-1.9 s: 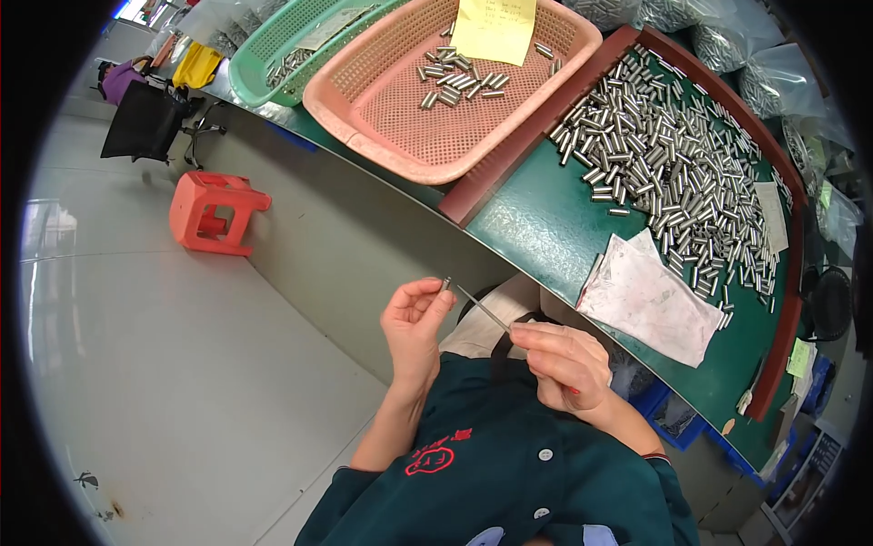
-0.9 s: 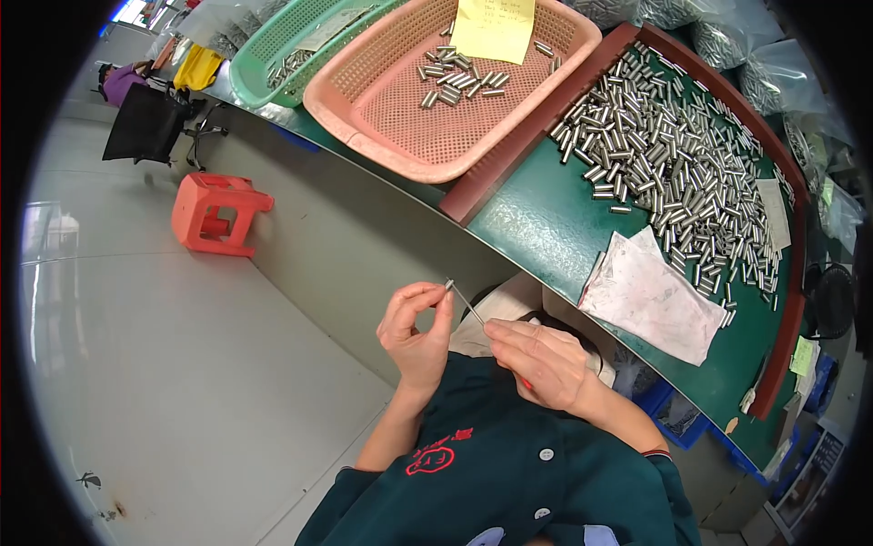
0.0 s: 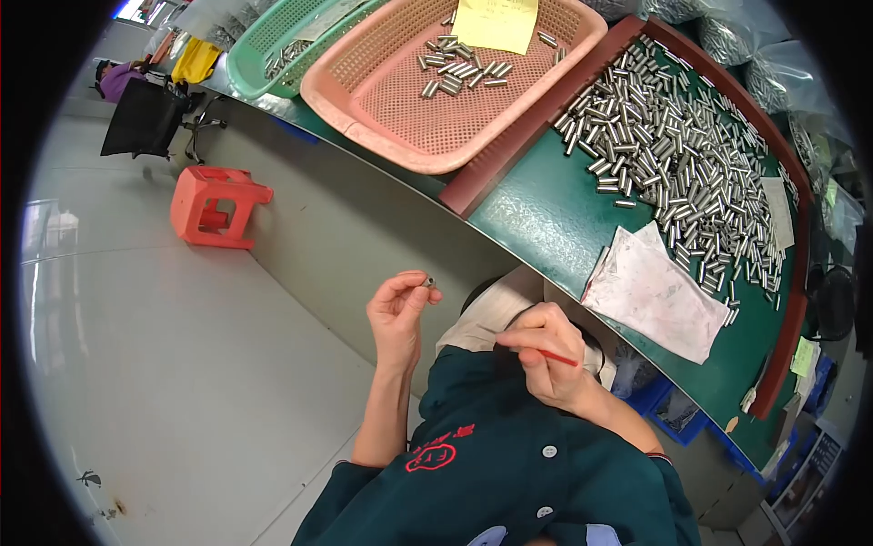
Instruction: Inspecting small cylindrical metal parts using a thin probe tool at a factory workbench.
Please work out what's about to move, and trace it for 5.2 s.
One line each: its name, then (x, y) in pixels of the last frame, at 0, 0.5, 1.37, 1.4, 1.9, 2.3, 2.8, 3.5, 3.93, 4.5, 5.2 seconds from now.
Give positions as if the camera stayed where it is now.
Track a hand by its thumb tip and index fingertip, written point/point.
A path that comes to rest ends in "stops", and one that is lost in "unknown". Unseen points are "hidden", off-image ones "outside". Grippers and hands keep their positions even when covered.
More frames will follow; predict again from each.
thin metal probe with red handle: (525, 345) (519, 334) (534, 333) (532, 333) (533, 327) (523, 329) (544, 355) (702, 315) (699, 311) (704, 311) (709, 307)
small cylindrical metal part: (430, 283) (455, 290) (447, 288) (449, 290) (456, 302) (457, 295) (410, 262) (622, 279) (603, 290) (472, 274) (467, 272)
left hand: (420, 288)/(416, 280) (442, 295)/(448, 286) (433, 291)/(436, 282) (434, 292)/(439, 283) (441, 296)/(450, 294) (443, 294)/(454, 292) (401, 269)/(406, 260) (628, 280)/(629, 273) (594, 288)/(596, 279) (453, 262)/(467, 268) (451, 269)/(463, 270)
right hand: (505, 356)/(503, 340) (506, 345)/(505, 333) (520, 338)/(529, 327) (518, 340)/(527, 329) (519, 331)/(521, 318) (513, 329)/(510, 321) (538, 366)/(539, 358) (713, 325)/(711, 312) (712, 322)/(711, 308) (721, 329)/(717, 312) (726, 326)/(721, 309)

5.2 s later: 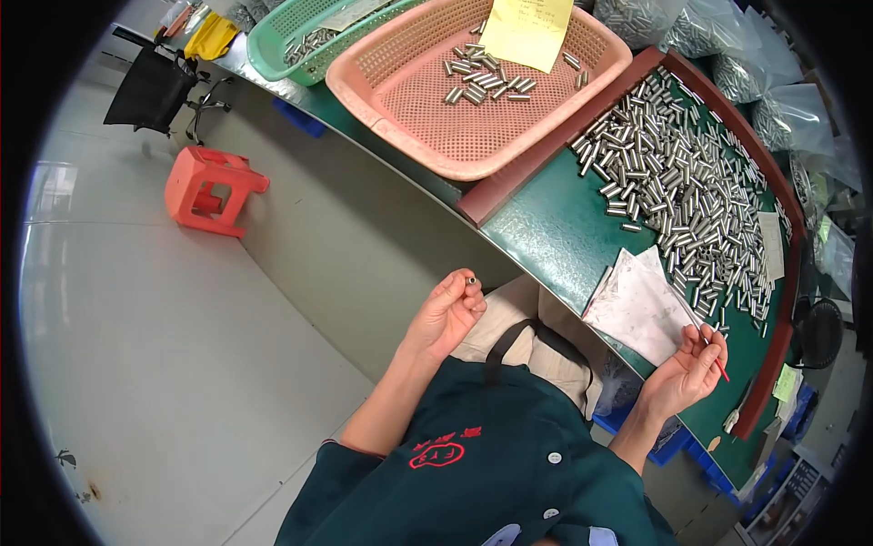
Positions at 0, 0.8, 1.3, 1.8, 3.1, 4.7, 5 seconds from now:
thin metal probe with red handle: (700, 332) (699, 332) (699, 332) (698, 332) (690, 338) hidden (530, 348)
small cylindrical metal part: (471, 281) (463, 283) (480, 298) (471, 290) hidden hidden hidden
left hand: (455, 277)/(467, 279) (444, 277)/(457, 283) (464, 287)/(472, 290) (484, 298)/(486, 283) (683, 250)/(682, 238) (462, 307)/(469, 300) (465, 307)/(469, 300)

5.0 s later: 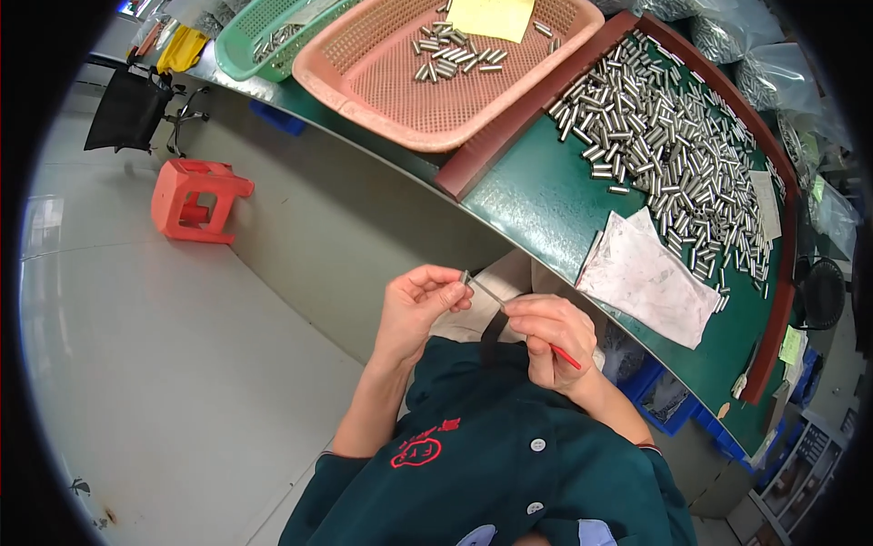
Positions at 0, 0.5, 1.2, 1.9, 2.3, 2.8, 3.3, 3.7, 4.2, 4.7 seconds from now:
thin metal probe with red handle: (524, 321) (515, 326) (506, 320) (501, 322) (497, 313) (498, 324) (506, 319) (505, 321) (531, 313) (520, 318)
small cylindrical metal part: (464, 278) (466, 277) (451, 273) (452, 271) (446, 266) (420, 254) (448, 270) (451, 273) (430, 261) (451, 273)
left hand: (454, 285)/(458, 278) (459, 286)/(460, 278) (452, 282)/(442, 271) (452, 283)/(445, 277) (447, 277)/(439, 268) (420, 263)/(411, 258) (448, 282)/(436, 272) (448, 285)/(441, 275) (423, 269)/(418, 261) (439, 279)/(444, 271)
right hand: (517, 335)/(515, 318) (501, 342)/(513, 317) (487, 341)/(496, 324) (484, 343)/(496, 320) (489, 328)/(493, 315) (497, 344)/(498, 336) (504, 325)/(508, 322) (502, 325)/(505, 321) (517, 336)/(537, 320) (507, 329)/(524, 319)

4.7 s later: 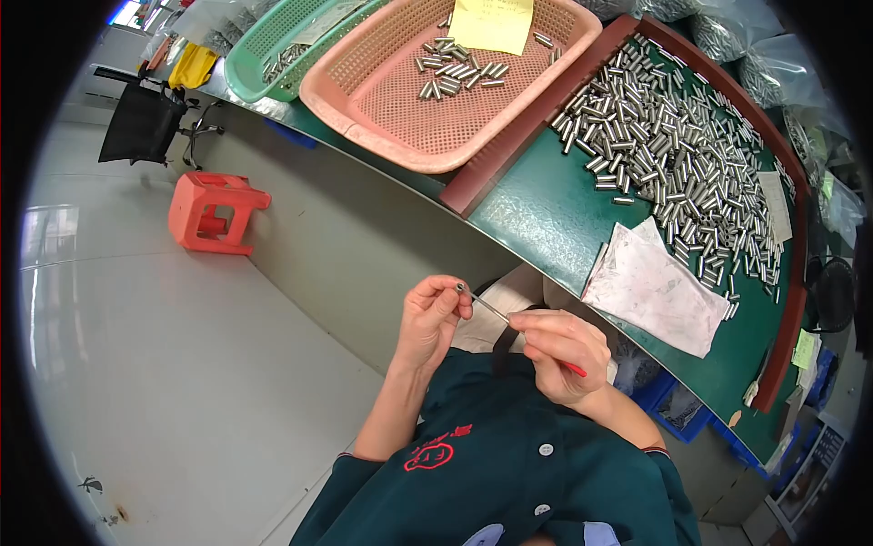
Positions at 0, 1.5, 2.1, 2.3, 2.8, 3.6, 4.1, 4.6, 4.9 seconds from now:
thin metal probe with red handle: (524, 332) (509, 319) (704, 314) (711, 321) (704, 316) stops
small cylindrical metal part: (460, 288) (444, 278) (577, 290) (562, 288) (527, 286) (479, 282) (485, 287) (495, 293) (501, 297)
left hand: (448, 294)/(453, 285) (428, 282)/(438, 277) (561, 294)/(562, 276) (611, 290)/(623, 276) (598, 283)/(605, 272) (460, 267)/(476, 282) (465, 269)/(482, 290) (474, 275)/(488, 295) (483, 286)/(493, 292)
right hand: (512, 343)/(527, 333) (515, 326)/(516, 324) (713, 338)/(718, 328) (717, 334)/(722, 323) (713, 330)/(717, 321) (719, 333)/(720, 319) stops

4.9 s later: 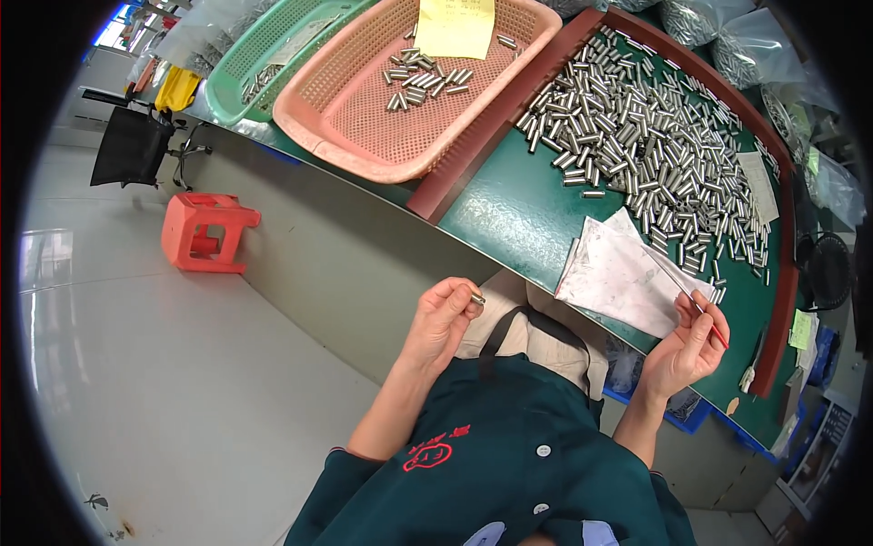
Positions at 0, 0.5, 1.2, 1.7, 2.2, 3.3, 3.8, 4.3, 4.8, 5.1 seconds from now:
thin metal probe with red handle: (690, 299) (689, 298) (688, 297) (679, 301) (681, 302) (514, 341) (486, 334) (490, 335) (476, 332) (489, 322)
small cylindrical metal part: (476, 299) (487, 304) (483, 295) (452, 242) (454, 77) hidden hidden hidden hidden hidden
small cylindrical metal part: hidden hidden hidden hidden hidden (448, 294) (439, 294) (446, 292) (424, 283) (432, 288)
left hand: (458, 289)/(470, 294) (475, 295)/(486, 293) (478, 295)/(494, 276) (433, 239)/(444, 217) (591, 185)/(594, 180) (437, 298)/(442, 293) (429, 301)/(433, 294) (438, 303)/(438, 294) (422, 291)/(419, 283) (420, 292)/(426, 282)

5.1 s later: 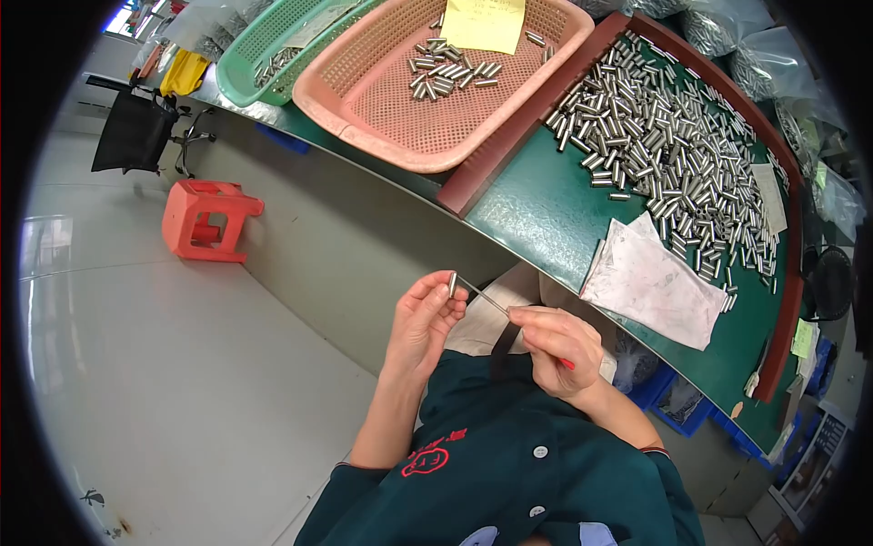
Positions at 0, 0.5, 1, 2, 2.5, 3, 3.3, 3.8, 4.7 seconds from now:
thin metal probe with red handle: (516, 321) (521, 326) (513, 329) (515, 329) (510, 338) (498, 337) (513, 335) (508, 339) (508, 345)
small cylindrical metal part: (452, 284) (460, 285) (454, 287) (451, 287) (461, 291) (445, 284) (416, 276) (447, 292) (453, 296)
left hand: (440, 288)/(445, 277) (448, 292)/(457, 285) (444, 293)/(449, 285) (444, 294)/(442, 280) (453, 300)/(451, 290) (438, 293)/(436, 284) (406, 281)/(408, 273) (432, 290)/(441, 286) (438, 296)/(447, 291)
right hand: (516, 334)/(524, 331) (520, 332)/(528, 330) (513, 338)/(517, 332) (515, 341)/(524, 338) (508, 344)/(511, 341) (507, 353)/(497, 349) (524, 350)/(517, 354) (520, 348)/(510, 350) (513, 358)/(508, 358)

